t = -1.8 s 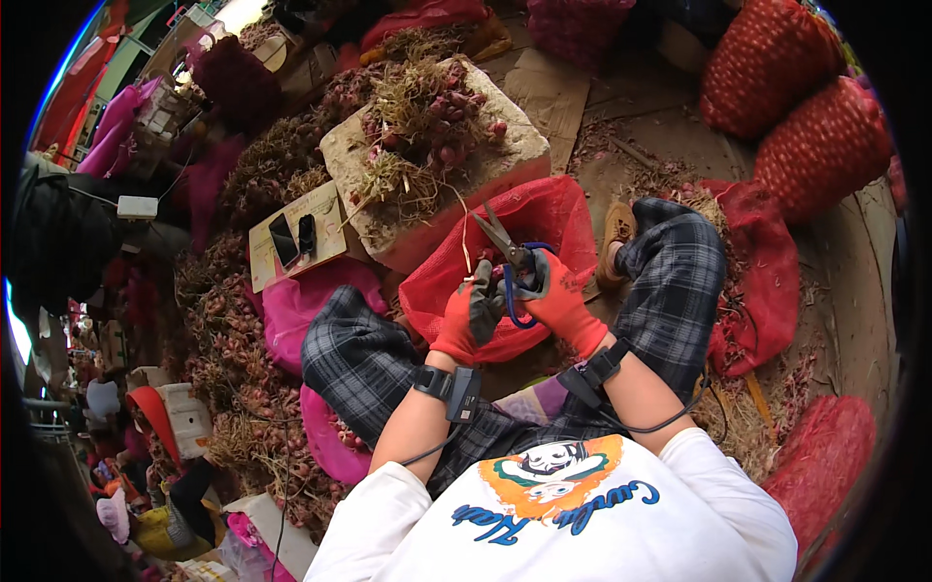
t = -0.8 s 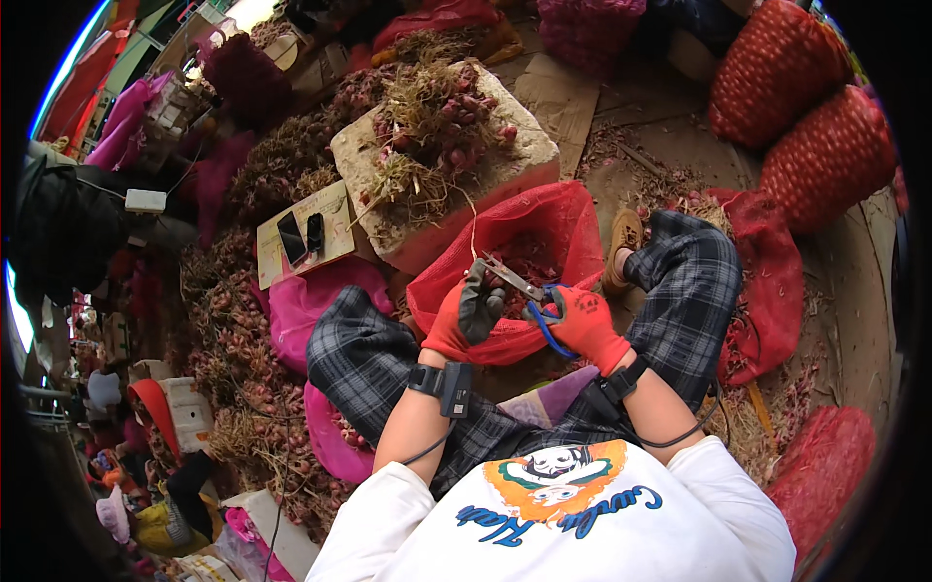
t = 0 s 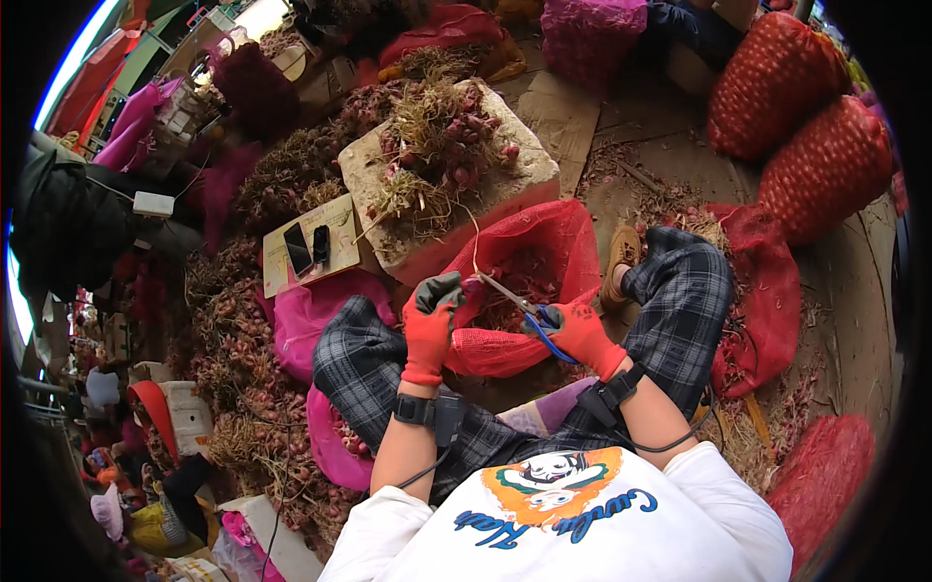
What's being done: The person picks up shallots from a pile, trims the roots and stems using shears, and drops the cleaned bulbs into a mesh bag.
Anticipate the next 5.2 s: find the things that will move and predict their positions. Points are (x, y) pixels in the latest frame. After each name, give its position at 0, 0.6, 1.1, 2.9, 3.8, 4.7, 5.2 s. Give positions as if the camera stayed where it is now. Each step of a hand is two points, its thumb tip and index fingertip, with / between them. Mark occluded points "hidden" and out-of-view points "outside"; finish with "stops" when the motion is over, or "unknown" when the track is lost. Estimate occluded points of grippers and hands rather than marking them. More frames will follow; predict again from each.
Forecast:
blue-handled shears: (527, 310) (571, 181) (533, 128) (560, 252) (562, 331) (574, 341) (572, 330)
small red shallot: (441, 295) (296, 372) hidden hidden hidden hidden hidden
red shallot cluster with stems: (510, 151) (510, 151) (516, 156) (513, 302) (508, 315) stops
left hand: (454, 287)/(455, 273) (305, 362)/(300, 347) (367, 436)/(361, 429) (511, 283)/(527, 288) (480, 301)/(503, 304) (496, 306)/(508, 305) (487, 298)/(502, 312)
right hand: (529, 326)/(539, 320) (553, 192)/(548, 194) (526, 146)/(535, 147) (562, 267)/(554, 273) (560, 366)/(574, 333) (578, 367)/(597, 349) (571, 363)/(591, 334)

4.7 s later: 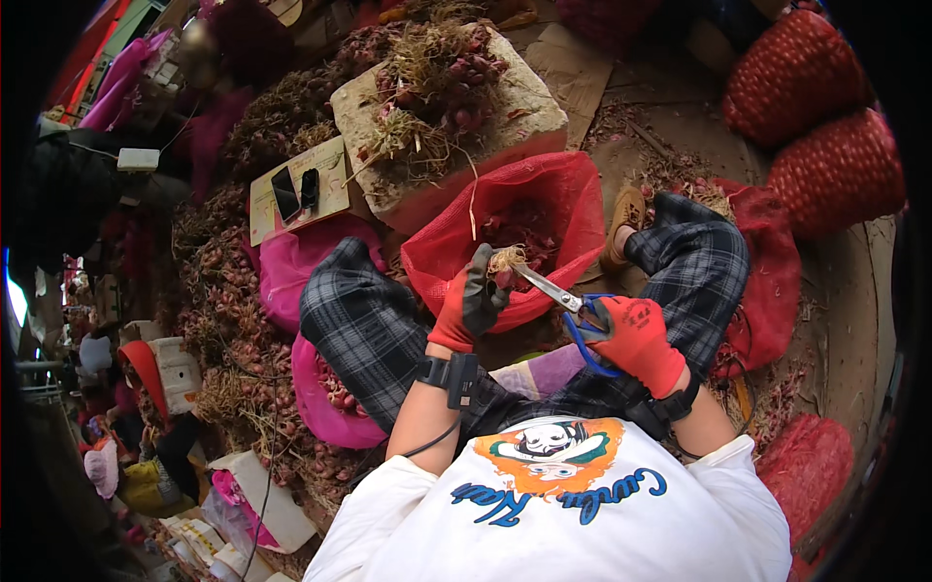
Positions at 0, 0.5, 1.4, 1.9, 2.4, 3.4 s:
blue-handled shears: (572, 304) (571, 292) (570, 294) (544, 247) (547, 223) (579, 292)
left hand: (491, 261)/(504, 260) (483, 251)/(497, 267) (475, 247)/(493, 255) (497, 255)/(511, 257) (511, 260)/(522, 265) (488, 262)/(504, 250)
right hand: (576, 333)/(597, 315) (568, 328)/(591, 298) (565, 326)/(581, 311) (543, 289)/(558, 255) (538, 250)/(526, 244) (585, 325)/(597, 299)

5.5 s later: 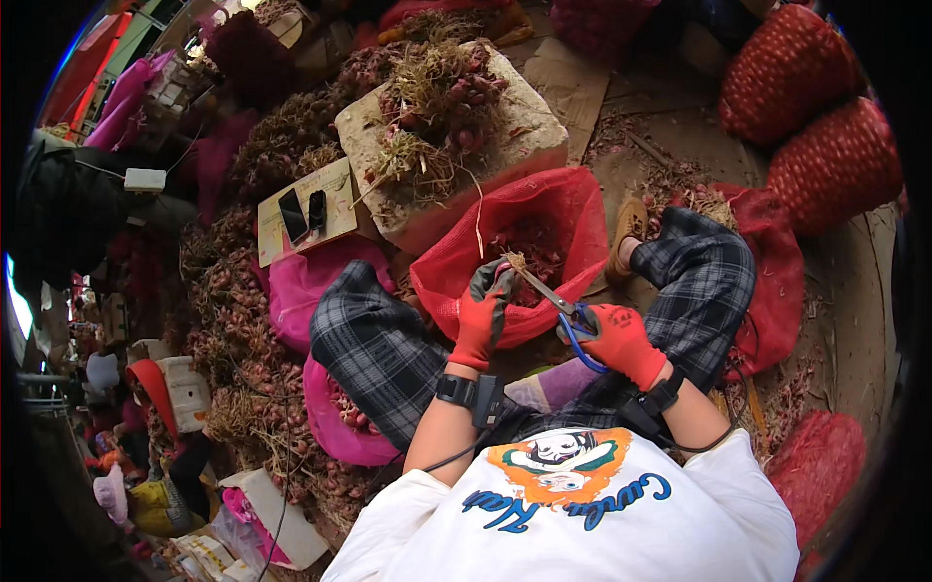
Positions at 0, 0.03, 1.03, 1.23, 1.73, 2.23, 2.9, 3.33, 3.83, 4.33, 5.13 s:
blue-handled shears: (564, 307) (564, 307) (558, 308) (557, 308) (554, 309) (552, 303) (561, 301) (551, 249) (554, 251) (573, 303) (584, 293)
left hand: (505, 274)/(506, 261) (505, 274)/(507, 261) (495, 282)/(478, 251) (493, 291)/(477, 259) (496, 292)/(475, 259) (502, 287)/(485, 252) (510, 281)/(493, 251) (477, 259)/(503, 262) (496, 268)/(508, 286) (488, 267)/(497, 273) (490, 263)/(507, 278)
right hand: (567, 334)/(579, 319) (568, 334)/(580, 320) (558, 337)/(568, 323) (557, 338)/(565, 325) (558, 334)/(562, 334) (556, 329)/(558, 324) (560, 325)/(580, 312) (560, 288)/(562, 279) (560, 284)/(571, 273) (586, 326)/(594, 308) (597, 318)/(601, 299)

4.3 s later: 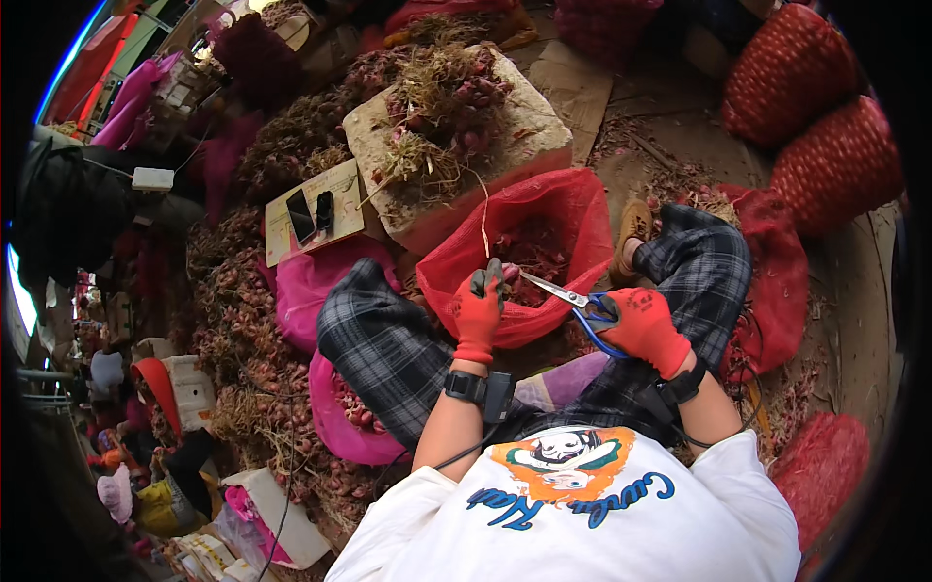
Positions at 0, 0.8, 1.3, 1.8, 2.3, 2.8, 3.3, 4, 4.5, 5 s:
blue-handled shears: (578, 301) (588, 291) (597, 299) (596, 303) (563, 218) (544, 208) (545, 210) (561, 203) (548, 213) (542, 220)
red shallot cluster with stems: (508, 274) (516, 276) (519, 281) (522, 285) (539, 264) (527, 240) (519, 241) (536, 232) (548, 231) (539, 247)
left hand: (494, 265)/(504, 271) (496, 260)/(513, 277) (514, 267)/(521, 283) (522, 279)/(519, 284) (522, 277)/(512, 261) (529, 273)/(526, 261) (521, 255)/(522, 239) (501, 226)/(501, 231) (511, 243)/(512, 232) (529, 248)/(527, 245)
right hand: (591, 323)/(599, 306) (601, 315)/(606, 297) (618, 324)/(623, 298) (621, 331)/(624, 302) (562, 253)/(556, 248) (540, 233)/(533, 227) (544, 233)/(534, 232) (550, 219)/(541, 223) (559, 217)/(547, 225) (544, 242)/(528, 247)

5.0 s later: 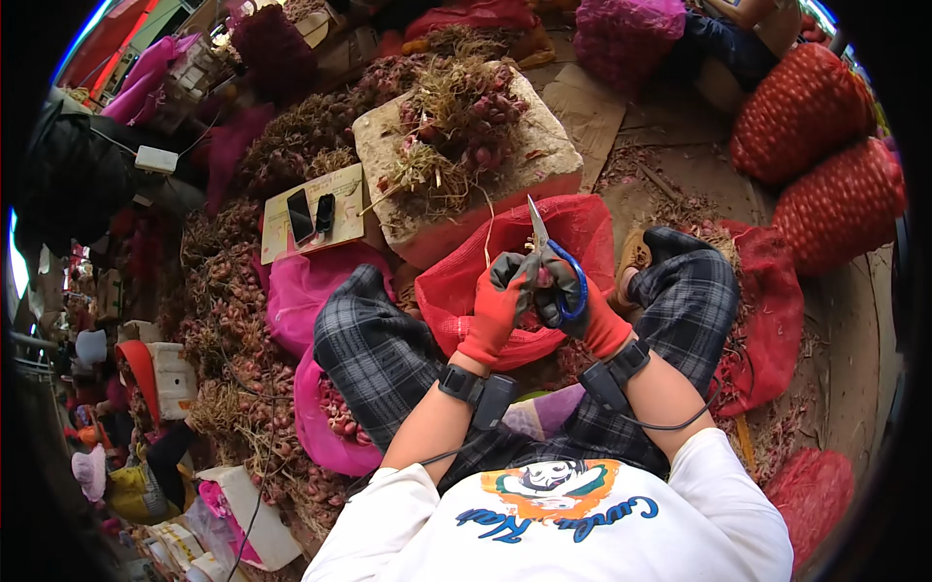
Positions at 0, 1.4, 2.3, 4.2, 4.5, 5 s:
blue-handled shears: (546, 244) (556, 234) (554, 240) (571, 235) (560, 240) (543, 256)
red shallot cluster with stems: (542, 272) (536, 269) (535, 278) (547, 265) (535, 285) (513, 280)
left hand: (532, 273)/(529, 269) (522, 278)/(527, 272) (514, 273)/(514, 264) (500, 265)/(517, 257) (542, 308)/(537, 280) (503, 264)/(508, 272)
right hand: (547, 267)/(530, 271) (552, 257)/(539, 263) (543, 270)/(536, 282) (567, 259)/(549, 257) (546, 275)/(545, 266) (528, 284)/(532, 268)

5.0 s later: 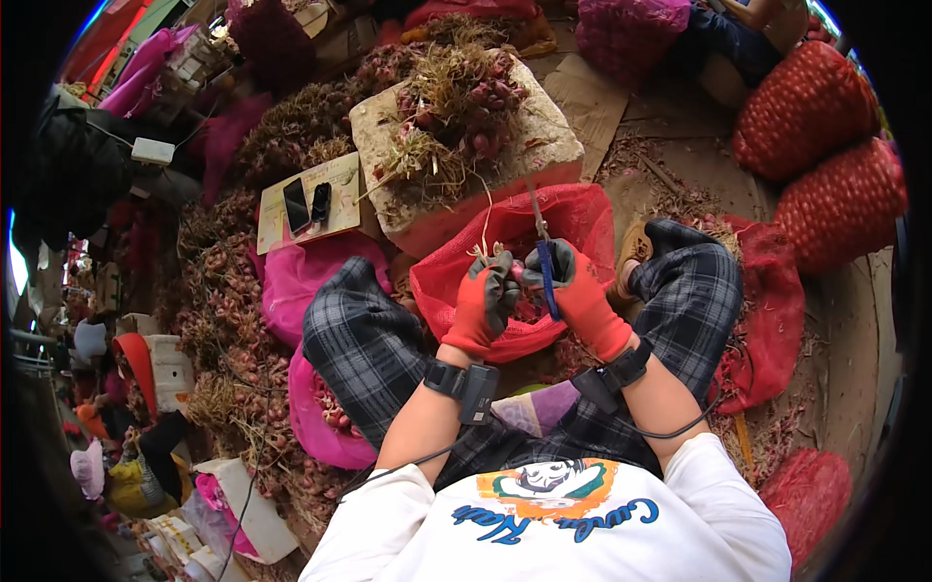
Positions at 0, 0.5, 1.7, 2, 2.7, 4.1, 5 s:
blue-handled shears: (543, 244) (549, 236) (550, 248) (534, 270) (550, 268) (547, 280) (573, 239)
red shallot cluster with stems: (511, 269) (511, 261) (499, 248) (480, 254) (496, 250) (490, 273) (528, 278)
left hand: (502, 252)/(506, 260) (495, 251)/(503, 253) (488, 250)/(493, 233) (478, 258)/(475, 237) (489, 252)/(490, 237) (493, 265)/(501, 254) (508, 259)/(519, 252)
right hand: (527, 274)/(531, 257) (530, 273)/(532, 248) (539, 279)/(553, 257) (526, 306)/(556, 269) (537, 304)/(548, 286) (548, 298)/(567, 283) (552, 270)/(541, 268)

